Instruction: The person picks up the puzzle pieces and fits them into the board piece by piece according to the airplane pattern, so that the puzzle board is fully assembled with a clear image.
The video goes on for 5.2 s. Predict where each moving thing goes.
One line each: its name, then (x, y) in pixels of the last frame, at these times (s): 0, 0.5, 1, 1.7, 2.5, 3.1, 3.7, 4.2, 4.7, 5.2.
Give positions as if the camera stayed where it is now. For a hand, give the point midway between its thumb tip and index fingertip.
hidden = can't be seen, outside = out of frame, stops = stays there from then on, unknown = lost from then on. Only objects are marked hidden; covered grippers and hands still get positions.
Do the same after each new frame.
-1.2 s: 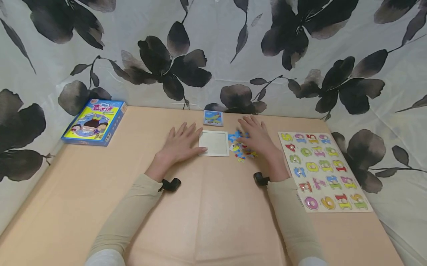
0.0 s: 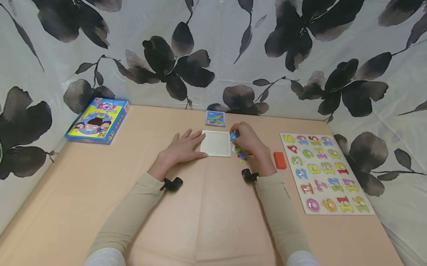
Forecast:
blue corner puzzle piece: (234, 137) (225, 139) (215, 139) (207, 137) stops
right hand: (232, 137) (223, 135) (214, 134) (208, 133) (209, 136) (215, 134) (239, 128) (239, 134) stops

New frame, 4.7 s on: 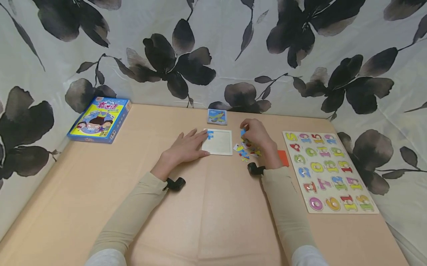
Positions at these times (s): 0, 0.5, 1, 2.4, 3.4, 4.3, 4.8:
blue edge puzzle piece: (243, 132) (244, 131) (235, 132) (216, 134) stops
right hand: (240, 132) (242, 130) (236, 126) (218, 132) (218, 133) (242, 128) (255, 133)

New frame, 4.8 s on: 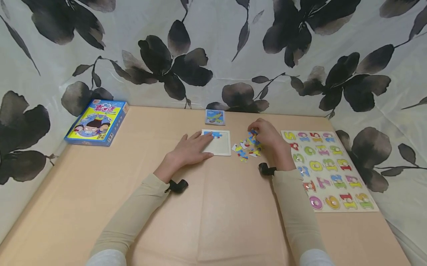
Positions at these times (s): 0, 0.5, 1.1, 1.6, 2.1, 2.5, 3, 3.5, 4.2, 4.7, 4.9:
blue puzzle piece with red and yellow marks: (253, 134) (254, 136) (258, 133) (248, 133) (232, 135) (226, 135) stops
right hand: (253, 133) (254, 135) (258, 132) (247, 129) (232, 130) (225, 131) (222, 132) (223, 133) (225, 136) (225, 135) (230, 134)

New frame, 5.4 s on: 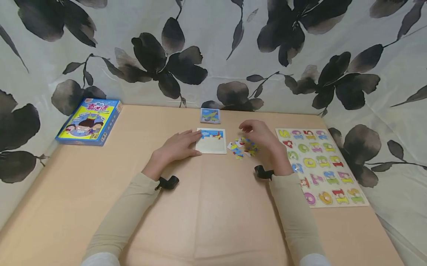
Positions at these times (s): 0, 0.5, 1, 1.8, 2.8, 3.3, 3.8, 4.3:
blue puzzle piece with yellow patch: hidden (246, 139) (246, 138) (238, 130) (206, 140) stops
right hand: (241, 131) (248, 135) (245, 138) (237, 131) (208, 138) stops

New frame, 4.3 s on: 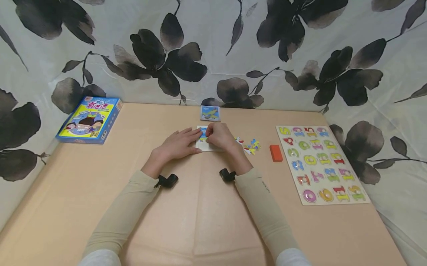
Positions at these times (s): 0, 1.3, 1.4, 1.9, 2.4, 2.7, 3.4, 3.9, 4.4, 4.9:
yellow and blue puzzle piece: (255, 142) (255, 142) (255, 142) (255, 142) (255, 142) (255, 142) (255, 142) (255, 142) (256, 141) (243, 135)
right hand: (205, 138) (204, 138) (204, 138) (204, 137) (205, 139) (207, 140) (249, 139) (254, 143) (255, 143) (245, 132)

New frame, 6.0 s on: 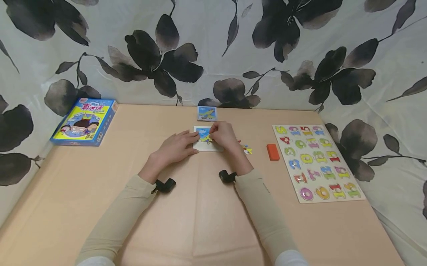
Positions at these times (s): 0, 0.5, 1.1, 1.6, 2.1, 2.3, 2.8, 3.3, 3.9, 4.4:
blue puzzle piece with yellow tip: (235, 150) (235, 150) (235, 150) (235, 150) (235, 150) (235, 150) (235, 150) (236, 151) (235, 146) (221, 139)
right hand: (209, 135) (210, 135) (211, 135) (217, 129) (232, 128) (236, 132) (241, 142) (235, 155) (232, 146) (222, 136)

